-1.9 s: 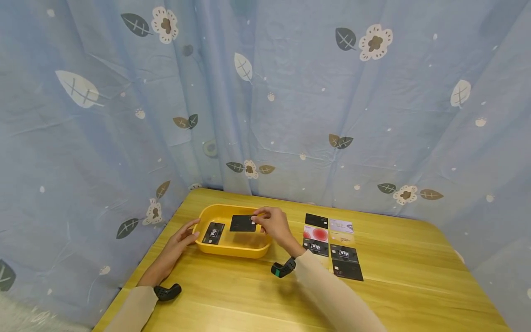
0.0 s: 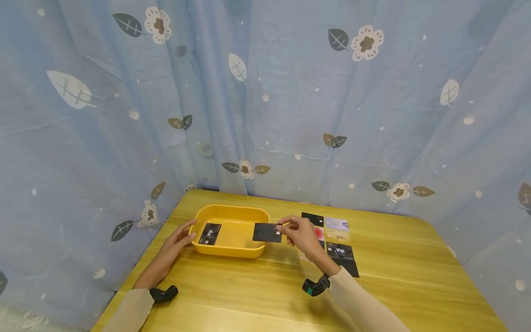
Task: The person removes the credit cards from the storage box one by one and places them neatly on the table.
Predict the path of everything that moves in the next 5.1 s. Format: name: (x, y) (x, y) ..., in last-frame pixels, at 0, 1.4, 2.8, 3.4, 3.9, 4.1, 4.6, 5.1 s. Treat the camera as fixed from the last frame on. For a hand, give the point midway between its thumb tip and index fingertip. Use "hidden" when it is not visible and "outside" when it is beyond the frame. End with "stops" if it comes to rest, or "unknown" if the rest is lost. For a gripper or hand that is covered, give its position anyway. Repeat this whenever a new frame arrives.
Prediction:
plain black card: (267, 232) (289, 255) (307, 279) (310, 277) stops
right hand: (275, 227) (298, 248) (315, 273) (317, 275) (318, 276) (319, 276) (319, 274) (316, 262)

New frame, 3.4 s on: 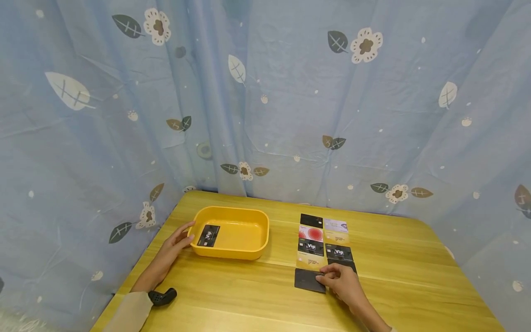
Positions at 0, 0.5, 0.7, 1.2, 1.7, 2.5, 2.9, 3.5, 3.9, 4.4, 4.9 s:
right hand: (316, 276) (318, 277) (318, 277) (319, 275) (315, 263) (299, 250) (287, 245) (267, 236) (252, 230) (238, 229) (225, 228)

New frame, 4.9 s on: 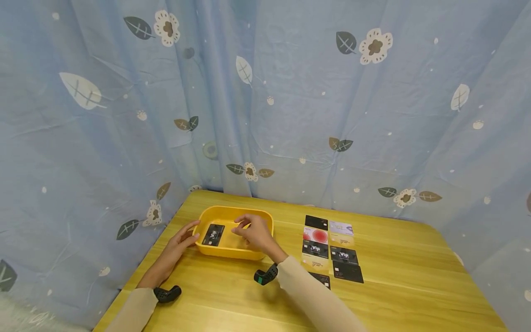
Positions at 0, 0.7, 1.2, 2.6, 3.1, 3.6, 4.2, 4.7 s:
black VIP card: (213, 235) (213, 235) (213, 234) (213, 236) (218, 237) (230, 239) (232, 237) (230, 234)
right hand: (230, 228) (219, 230) (215, 232) (215, 234) (219, 234) (228, 235) (234, 229) (233, 226)

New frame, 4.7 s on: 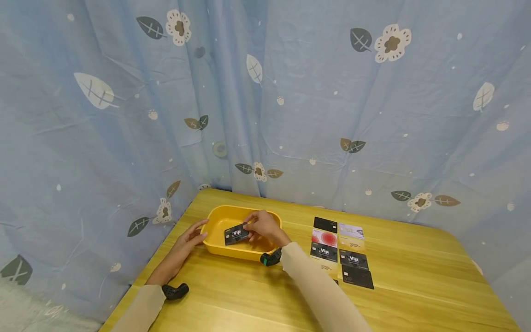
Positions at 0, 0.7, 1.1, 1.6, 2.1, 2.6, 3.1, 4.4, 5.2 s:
black VIP card: (237, 234) (238, 228) (243, 226) (250, 226) (257, 227) (266, 231) (277, 235) (311, 248) (332, 265)
right hand: (241, 226) (244, 222) (249, 221) (257, 220) (264, 222) (273, 225) (284, 230) (320, 242) (342, 260)

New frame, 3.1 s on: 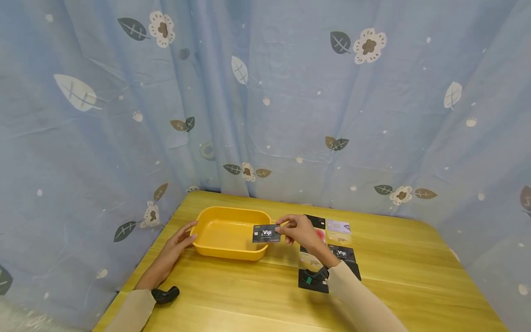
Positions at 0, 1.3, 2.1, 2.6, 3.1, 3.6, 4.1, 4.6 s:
black VIP card: (266, 233) (300, 244) (321, 259) (333, 268) (341, 278) (346, 285) (349, 289) (348, 291)
right hand: (273, 227) (309, 238) (330, 254) (342, 262) (350, 272) (355, 279) (356, 284) (356, 286)

